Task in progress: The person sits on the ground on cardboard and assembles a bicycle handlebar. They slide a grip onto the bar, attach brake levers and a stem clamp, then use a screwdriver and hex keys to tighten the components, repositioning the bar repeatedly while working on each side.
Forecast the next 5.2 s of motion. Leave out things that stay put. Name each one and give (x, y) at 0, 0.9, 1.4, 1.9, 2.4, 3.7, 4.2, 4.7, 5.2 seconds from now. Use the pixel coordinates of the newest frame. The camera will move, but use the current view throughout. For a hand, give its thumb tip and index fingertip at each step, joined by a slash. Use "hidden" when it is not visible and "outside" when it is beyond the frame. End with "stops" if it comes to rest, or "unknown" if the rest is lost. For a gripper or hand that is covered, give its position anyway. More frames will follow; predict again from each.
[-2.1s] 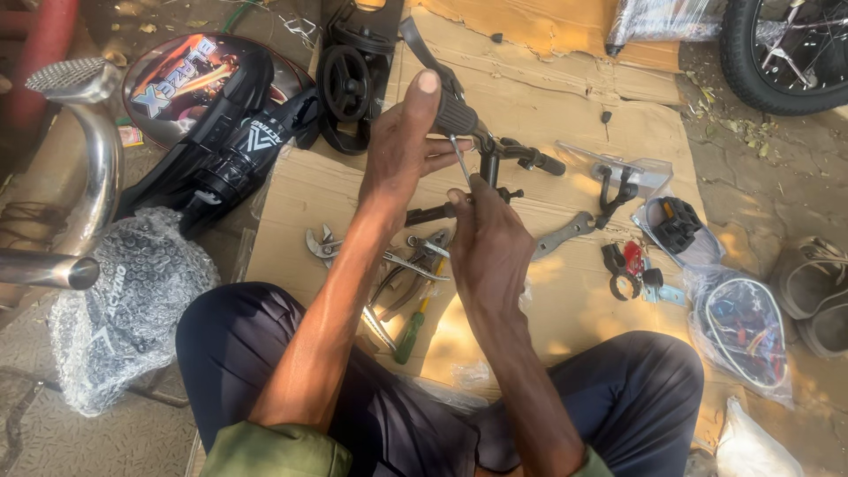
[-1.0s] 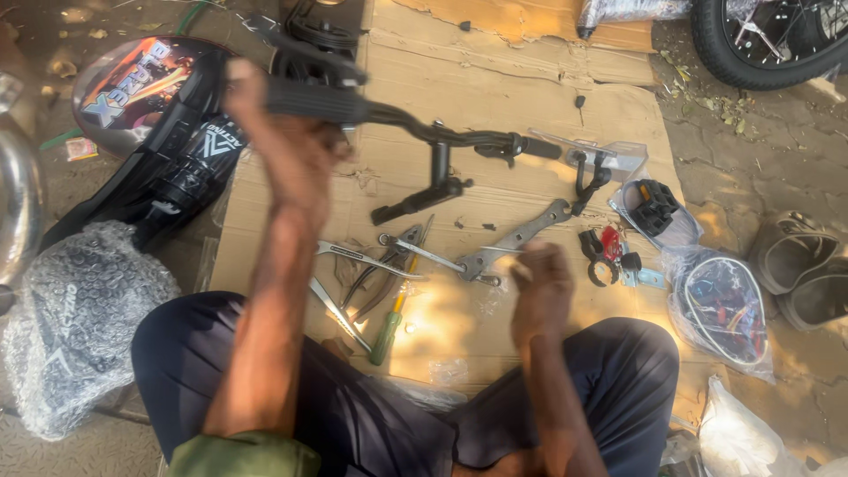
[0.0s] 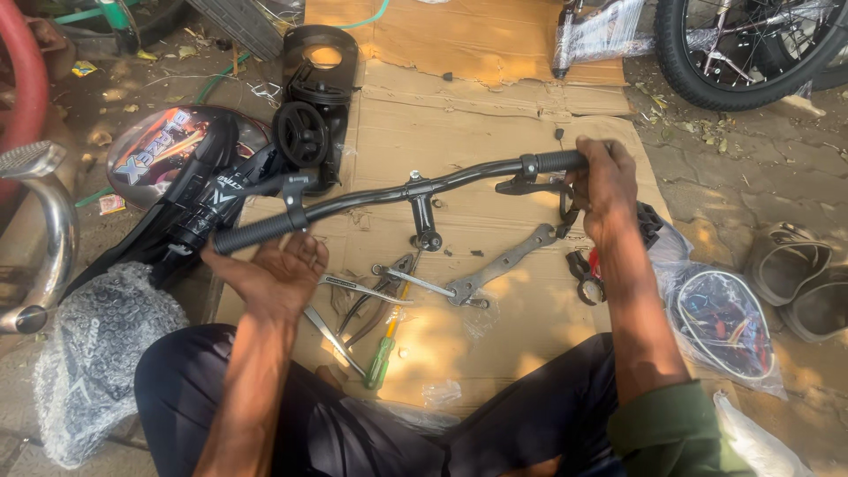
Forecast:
black bicycle handlebar with grips and brake levers: (417, 189) (384, 210) (373, 216) (372, 223) (376, 232) (381, 232) (386, 236) (378, 244) (384, 244)
silver L-shaped hex key: hidden hidden hidden (479, 157) (450, 137) (443, 149) (441, 178) (455, 153) (457, 157)
left hand: (205, 244)/(289, 224) (453, 109)/(461, 172) (424, 115)/(430, 114) (391, 107)/(399, 114) (398, 113)/(411, 134) (403, 122)/(416, 139) (411, 126)/(424, 138) (408, 130)/(422, 142) (416, 129)/(432, 143)
right hand: (586, 142)/(585, 153) (493, 80)/(505, 88) (465, 74)/(480, 62) (475, 163)/(467, 149) (449, 150)/(447, 138) (444, 152)/(443, 144) (424, 204)/(456, 165) (474, 110)/(460, 149) (458, 159)/(462, 157)

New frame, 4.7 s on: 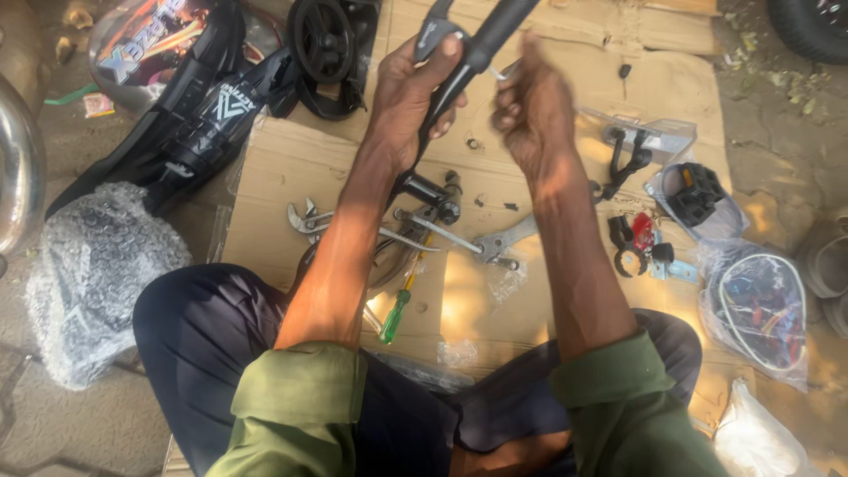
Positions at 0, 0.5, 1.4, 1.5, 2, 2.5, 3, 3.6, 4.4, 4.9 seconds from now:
black bicycle handlebar with grips and brake levers: (401, 179) (408, 179) (413, 177) (409, 176) (415, 180) (414, 177) (414, 179) (388, 157) (453, 97) (440, 94)
silver L-shaped hex key: (504, 76) (505, 81) (510, 80) (511, 78) (508, 81) (505, 83) (506, 81) (487, 200) (466, 329) (466, 329)
long silver ring spanner: (453, 238) (453, 238) (453, 238) (453, 238) (453, 238) (453, 238) (453, 238) (453, 238) (439, 267) (480, 233)
left hand: (453, 38)/(465, 56) (463, 38)/(477, 60) (461, 45)/(477, 60) (458, 41)/(474, 56) (459, 48)/(475, 66) (457, 42)/(471, 65) (454, 42)/(468, 63) (413, 123)/(399, 133) (469, 118)/(475, 112) (464, 104)/(463, 108)
right hand: (534, 21)/(509, 72) (506, 84)/(509, 81) (530, 66)/(527, 88) (548, 31)/(517, 88) (510, 93)/(504, 104) (473, 118)/(482, 108) (530, 49)/(505, 79) (506, 207)/(499, 203) (458, 274)/(458, 268) (491, 270)/(488, 262)

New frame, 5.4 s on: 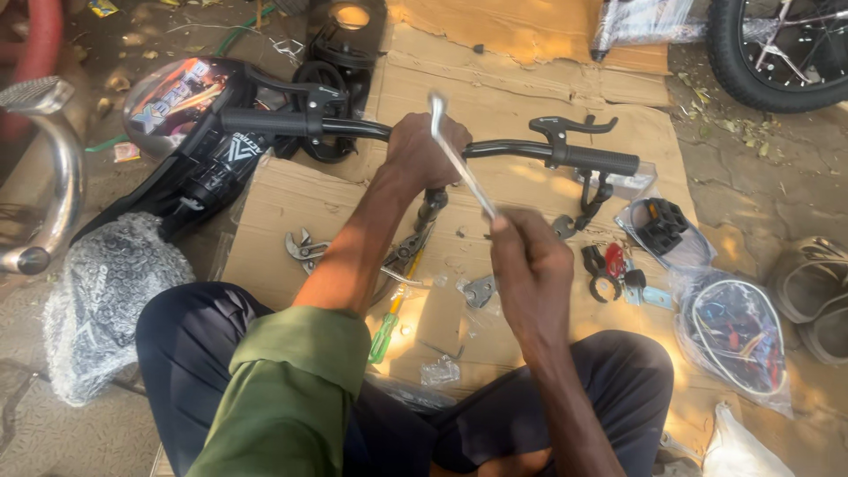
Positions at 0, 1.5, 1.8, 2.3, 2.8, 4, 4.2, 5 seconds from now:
long silver ring spanner: (473, 186) (467, 167) (634, 118) (599, 129) (580, 151) (406, 338) (415, 339) (421, 362)
right hand: (495, 225)/(486, 220) (488, 193)/(489, 183) (630, 161)/(629, 151) (607, 160)/(604, 159) (602, 153)/(601, 161) (420, 347)/(425, 353) (424, 347)/(426, 346) (437, 374)/(442, 372)

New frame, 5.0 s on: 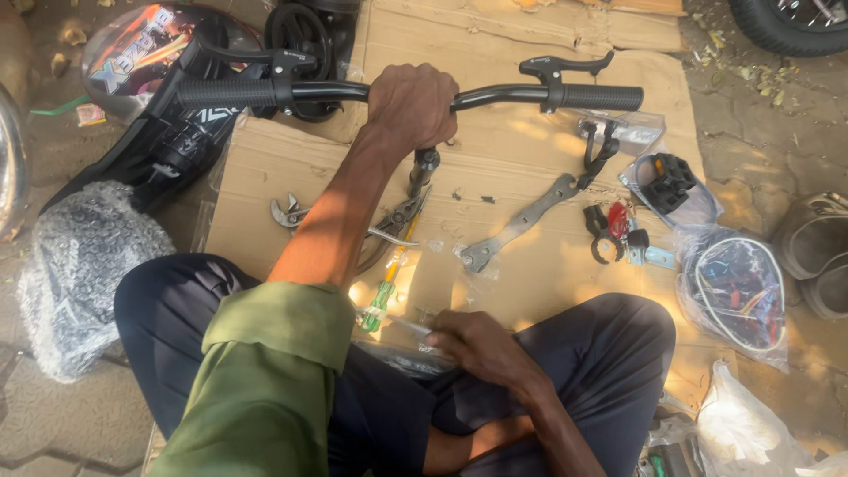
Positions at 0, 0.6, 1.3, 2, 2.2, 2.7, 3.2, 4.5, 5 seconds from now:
black bicycle handlebar with grips and brake levers: (415, 98) (422, 106) (427, 109) (419, 115) (421, 115) (410, 125) (434, 147) (450, 127) (527, 147)
silver L-shaped hex key: hidden hidden (564, 141) (559, 134) (560, 133) (552, 127) (534, 150) (565, 167) (547, 231)
left hand: (436, 109)/(436, 112) (445, 116)/(444, 119) (446, 125)/(445, 128) (447, 128)/(442, 125) (445, 128)/(442, 130) (439, 134)/(432, 137) (460, 144)/(454, 143) (474, 131)/(471, 130) (533, 155)/(521, 150)
right hand: (432, 339)/(437, 336) (462, 321)/(455, 282) (558, 148)/(554, 154) (553, 143)/(548, 151) (555, 141)/(552, 151) (544, 136)/(551, 140) (573, 137)/(534, 141) (581, 155)/(572, 162) (551, 230)/(540, 224)

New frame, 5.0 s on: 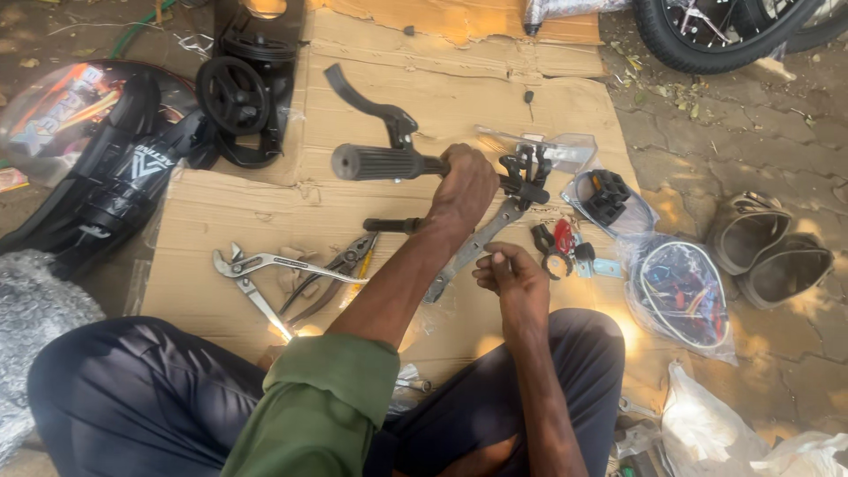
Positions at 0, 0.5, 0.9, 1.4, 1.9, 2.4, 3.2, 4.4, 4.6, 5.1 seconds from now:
silver L-shaped hex key: (488, 253) (455, 181) (445, 118) (459, 204) (419, 199) (409, 160) (406, 161) (418, 190) (411, 183) (390, 277)
left hand: (473, 179)/(461, 175) (510, 193)/(510, 189) (396, 227)/(402, 218) (371, 68)/(413, 105) (369, 60)/(418, 105) (374, 57)/(414, 100) (388, 80)/(394, 98) (384, 109)/(411, 138) (380, 103)/(407, 135) (365, 87)/(408, 115)
right hand: (495, 251)/(485, 245) (428, 194)/(448, 142) (409, 168)/(422, 116) (449, 206)/(464, 183) (417, 198)/(412, 185) (413, 168)/(413, 167) (408, 168)/(405, 183) (454, 188)/(412, 202) (434, 185)/(405, 187) (387, 283)/(385, 277)

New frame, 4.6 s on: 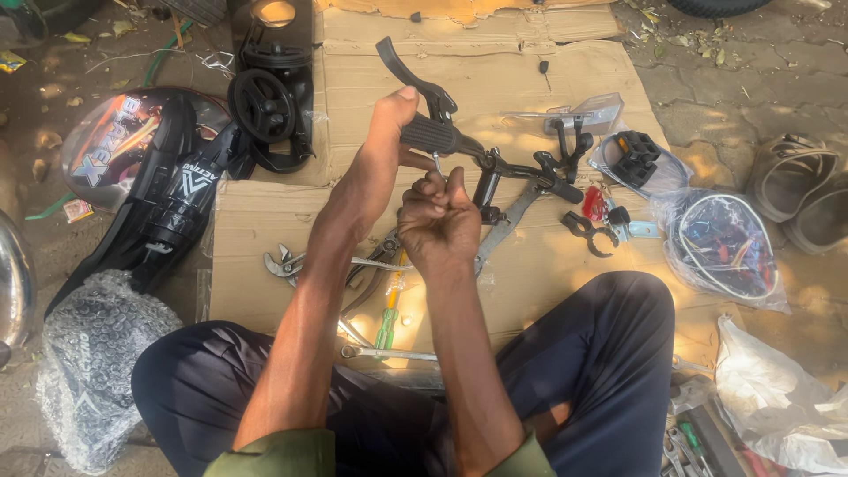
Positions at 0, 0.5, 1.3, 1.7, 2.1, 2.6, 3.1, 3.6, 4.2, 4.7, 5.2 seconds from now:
black bicycle handlebar with grips and brake levers: (492, 162) (495, 161) (394, 164) (366, 162) (368, 163) (367, 176) (404, 163) (450, 226) (464, 266) (459, 268) (451, 254)
silver L-shaped hex key: (439, 167) (427, 262) (432, 316) (432, 316) (432, 316) (432, 316) (432, 316) hidden hidden hidden hidden
plastic-wrapped hand guard with black arm: (567, 121) (567, 121) (567, 121) (567, 121) (588, 118) (647, 131) (531, 12) (555, 146) (542, 174) (542, 177) (526, 148)
plastic-wrapped hand guard with black arm: (582, 131) (582, 131) (582, 131) (582, 131) (558, 78) (472, 168) stops
left hand: (404, 92)/(430, 120) (389, 78)/(429, 100) (395, 183)/(368, 182) (413, 170)/(394, 169) (407, 166)/(396, 167) (404, 174)/(396, 176) (448, 167)/(425, 163) (472, 209)/(472, 213) (483, 257)/(483, 255) (491, 252)/(477, 254) (493, 239)/(475, 238)
right hand: (459, 167)/(432, 172) (424, 269)/(421, 263) (536, 182)/(542, 152) (596, 126)/(600, 134) (601, 153)/(593, 153) (643, 183)/(646, 175) (519, 137)/(532, 113) (513, 198)/(526, 178) (520, 238)/(523, 225) (514, 238)/(517, 224) (516, 219)/(519, 208)

